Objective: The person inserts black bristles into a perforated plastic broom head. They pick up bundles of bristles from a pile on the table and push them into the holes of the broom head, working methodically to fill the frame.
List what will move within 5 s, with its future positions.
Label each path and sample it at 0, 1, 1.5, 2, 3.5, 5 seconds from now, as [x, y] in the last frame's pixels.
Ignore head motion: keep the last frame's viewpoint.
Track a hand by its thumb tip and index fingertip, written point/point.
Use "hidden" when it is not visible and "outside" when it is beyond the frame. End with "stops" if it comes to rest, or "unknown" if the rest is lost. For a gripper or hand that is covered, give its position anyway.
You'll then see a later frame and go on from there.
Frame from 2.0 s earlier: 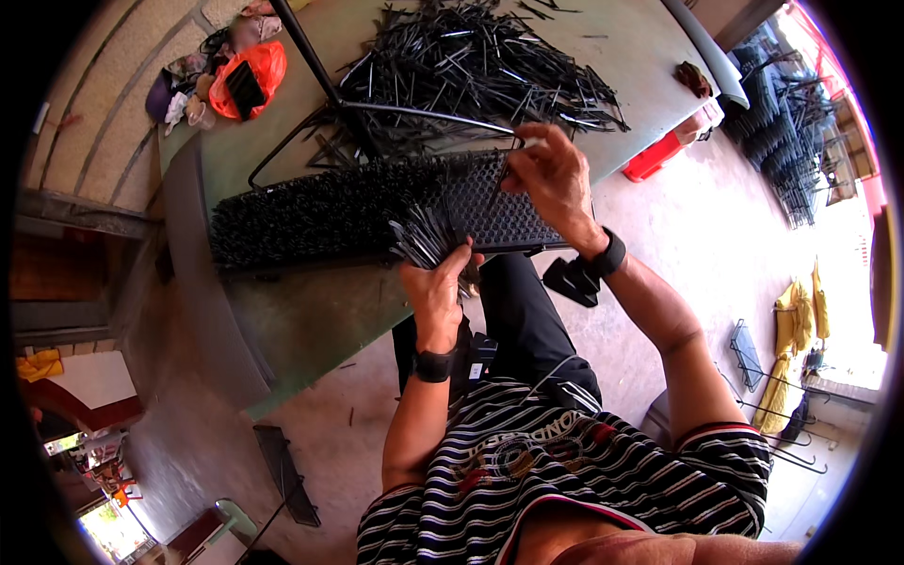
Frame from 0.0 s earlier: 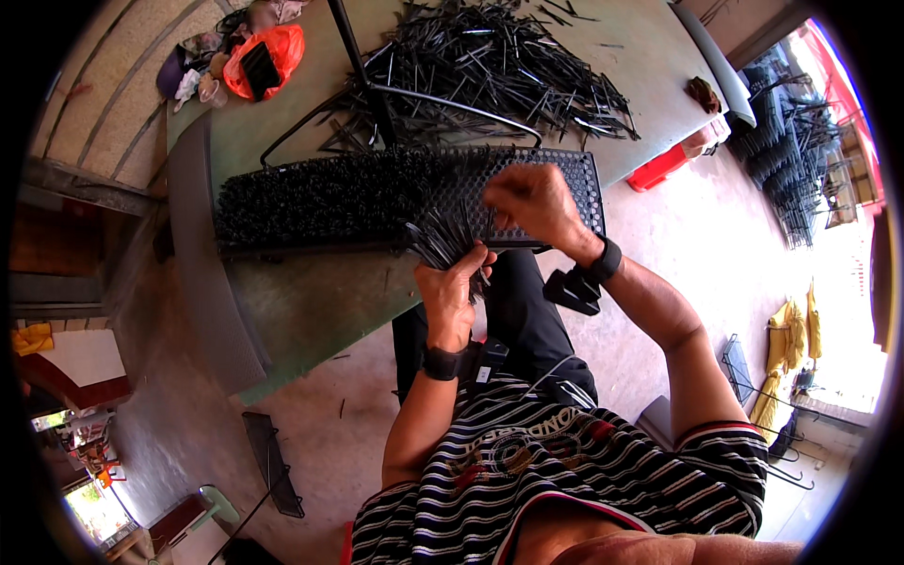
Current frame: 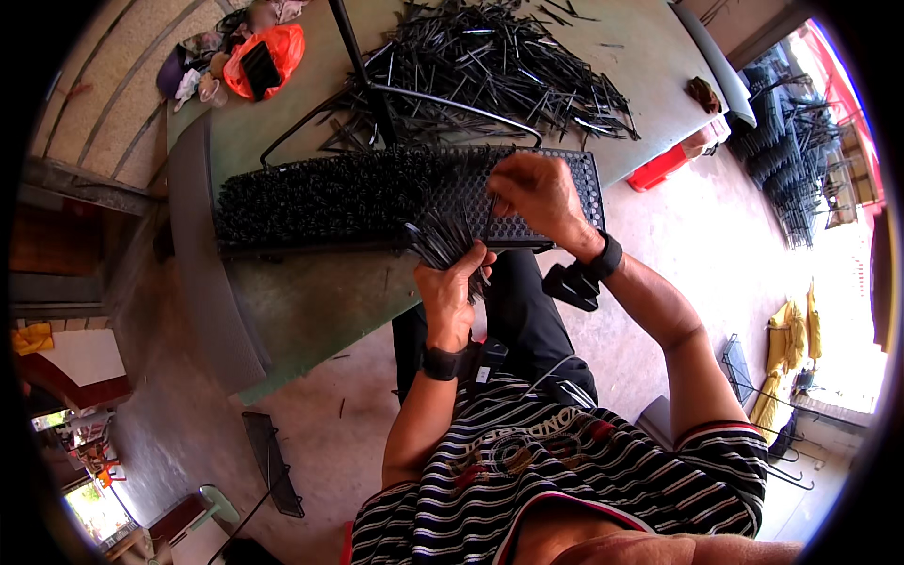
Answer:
bundle of black bristles: [448, 246] [448, 245] [440, 253] [442, 251] [422, 259] [423, 261]
left hand: [483, 244]/[474, 240] [481, 251]/[475, 242] [471, 255]/[465, 245] [474, 252]/[467, 243] [453, 256]/[447, 247] [454, 260]/[446, 245]
right hand: [494, 185]/[495, 180] [480, 186]/[479, 184] [473, 166]/[473, 157] [484, 169]/[484, 161] [484, 211]/[478, 190] [445, 179]/[444, 165]

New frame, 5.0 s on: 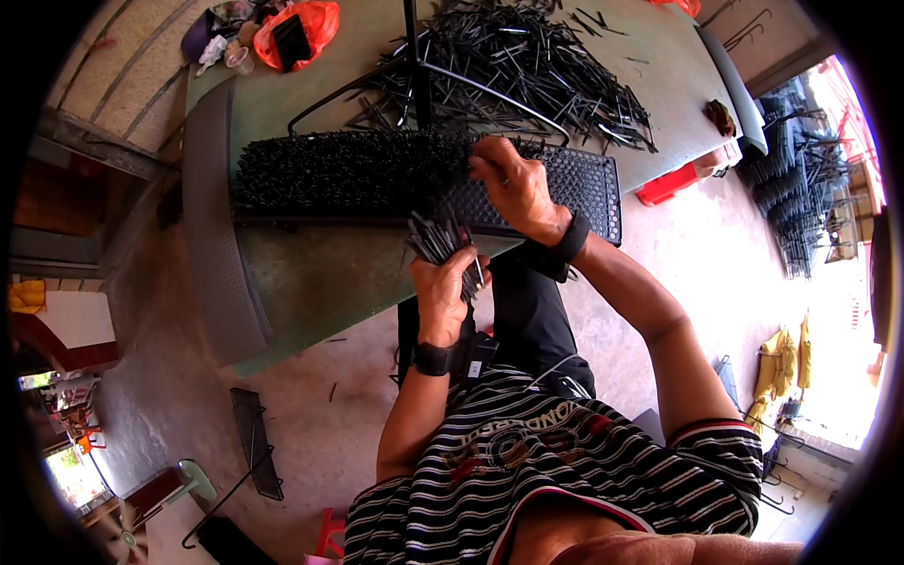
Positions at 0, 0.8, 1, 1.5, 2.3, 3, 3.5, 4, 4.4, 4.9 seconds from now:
bundle of black bristles: [444, 244] [438, 243] [436, 245] [442, 251] [434, 255] [428, 255] [442, 254] stops
right hand: [476, 164]/[476, 151] [482, 167]/[489, 153] [478, 166]/[480, 156] [463, 178]/[461, 172] [492, 164]/[493, 162] [458, 183]/[458, 178] [495, 203]/[492, 194] [478, 234]/[481, 228] [470, 224]/[462, 230] [480, 218]/[476, 231]

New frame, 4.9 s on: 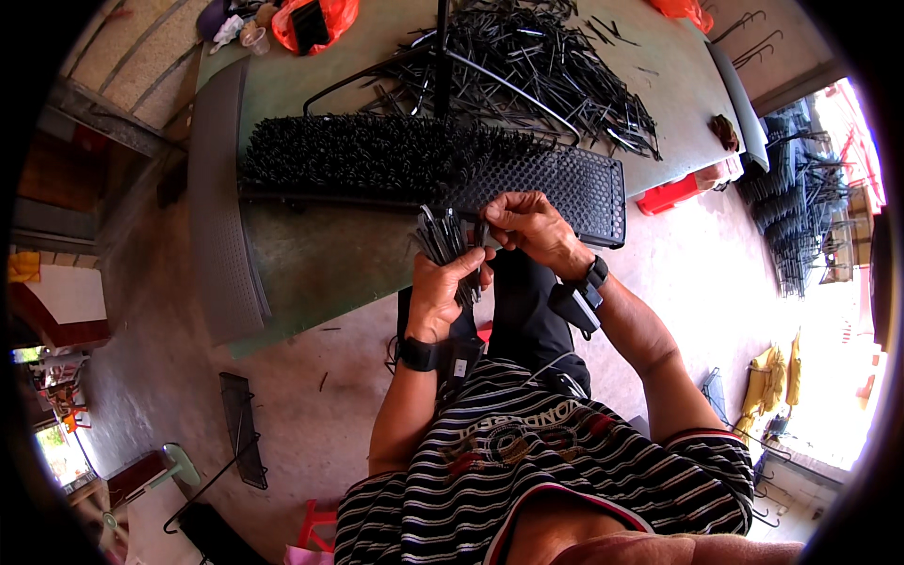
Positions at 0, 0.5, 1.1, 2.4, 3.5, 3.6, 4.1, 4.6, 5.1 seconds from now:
bundle of black bristles: [448, 243] [433, 246] [423, 246] [426, 247] [458, 233] [460, 231] [457, 235] stops
left hand: [481, 250]/[474, 237] [461, 247]/[457, 233] [456, 245]/[448, 234] [456, 246]/[449, 237] [485, 229]/[485, 224] [487, 228]/[485, 223] [489, 240]/[480, 222] [481, 234]/[477, 230] [486, 241]/[480, 231]
right hand: [491, 207]/[486, 220] [489, 163]/[495, 153] [462, 208]/[471, 200] [477, 187]/[479, 171] [500, 199]/[500, 199] [509, 190]/[508, 190] [519, 144]/[520, 135] [507, 145]/[506, 136] [507, 149]/[505, 140]

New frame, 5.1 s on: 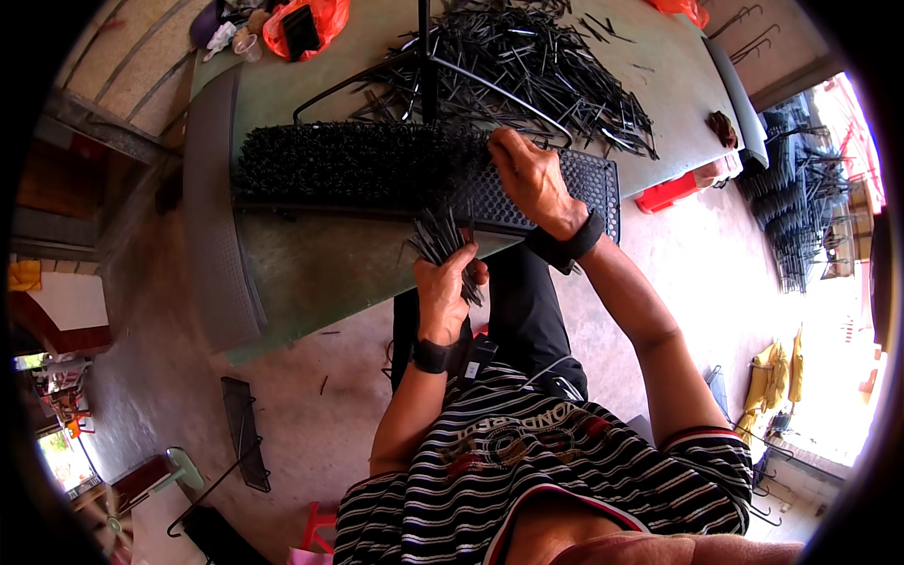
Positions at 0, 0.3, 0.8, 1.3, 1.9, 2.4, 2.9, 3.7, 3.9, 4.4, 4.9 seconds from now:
left hand: [477, 247]/[471, 237] [480, 237]/[474, 229] [486, 243]/[483, 232] [493, 249]/[491, 242] [486, 251]/[484, 241] [482, 248]/[480, 238] [464, 245]/[466, 244] [469, 251]/[470, 242] [472, 254]/[468, 241] [489, 257]/[488, 251] [480, 258]/[480, 248]
right hand: [496, 153]/[494, 144] [491, 176]/[498, 175] [501, 152]/[509, 145] [479, 189]/[482, 183] [514, 149]/[507, 156] [492, 158]/[492, 152] [490, 231]/[478, 224] [493, 149]/[492, 145] [476, 163]/[475, 158] [460, 208]/[463, 202] [485, 163]/[496, 152]

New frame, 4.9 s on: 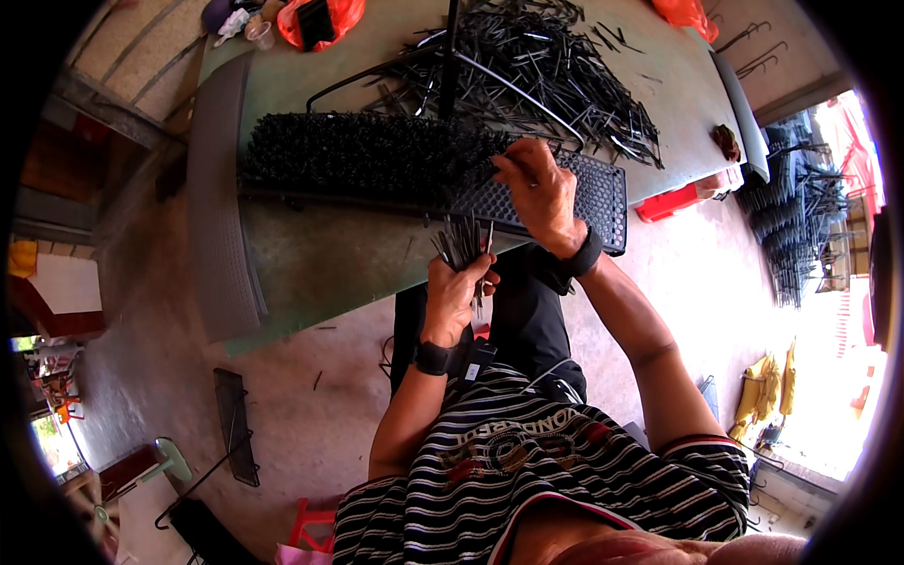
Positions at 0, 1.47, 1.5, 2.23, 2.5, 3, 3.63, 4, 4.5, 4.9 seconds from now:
bundle of black bristles: [465, 247] [445, 250] [445, 250] [460, 235] [448, 239] [456, 243] [477, 249] [462, 240] [440, 253] [444, 261]
left hand: [488, 256]/[489, 247] [473, 253]/[470, 238] [471, 253]/[468, 237] [496, 237]/[488, 224] [480, 244]/[476, 231] [486, 255]/[484, 249] [499, 267]/[497, 253] [481, 257]/[473, 233] [464, 260]/[458, 237] [472, 267]/[471, 252]
right hand: [500, 161]/[512, 152] [483, 173]/[482, 165] [482, 174]/[481, 167] [512, 219]/[464, 221] [504, 226]/[493, 213] [473, 208]/[470, 199] [528, 160]/[522, 166] [524, 172]/[518, 174] [525, 173]/[522, 173] [520, 172]/[518, 166]

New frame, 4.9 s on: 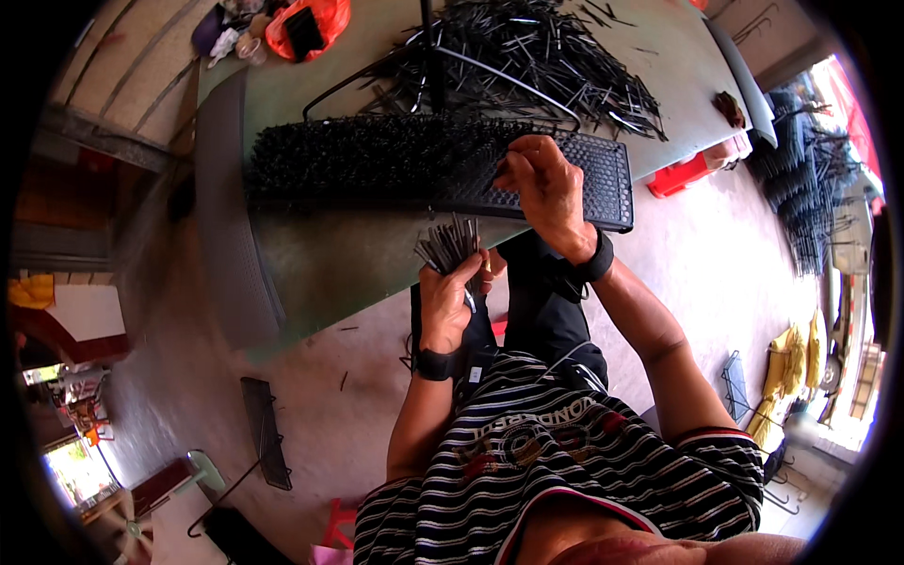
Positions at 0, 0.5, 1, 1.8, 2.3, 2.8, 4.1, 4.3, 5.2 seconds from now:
bundle of black bristles: [452, 250] [453, 247] [482, 241] [471, 244] [472, 241] [476, 240] [479, 246] [473, 243] [523, 260]
left hand: [480, 254]/[478, 240] [478, 245]/[486, 248] [506, 247]/[507, 246] [495, 250]/[496, 246] [494, 248]/[495, 245] [497, 247]/[498, 248] [497, 254]/[499, 249] [490, 254]/[492, 249] [513, 221]/[532, 215]
right hand: [515, 155]/[513, 149] [482, 166]/[476, 157] [475, 202]/[470, 196] [494, 156]/[489, 149] [491, 165]/[483, 152] [475, 191]/[472, 180] [478, 158]/[489, 152] [467, 169]/[474, 161] [539, 255]/[529, 231]

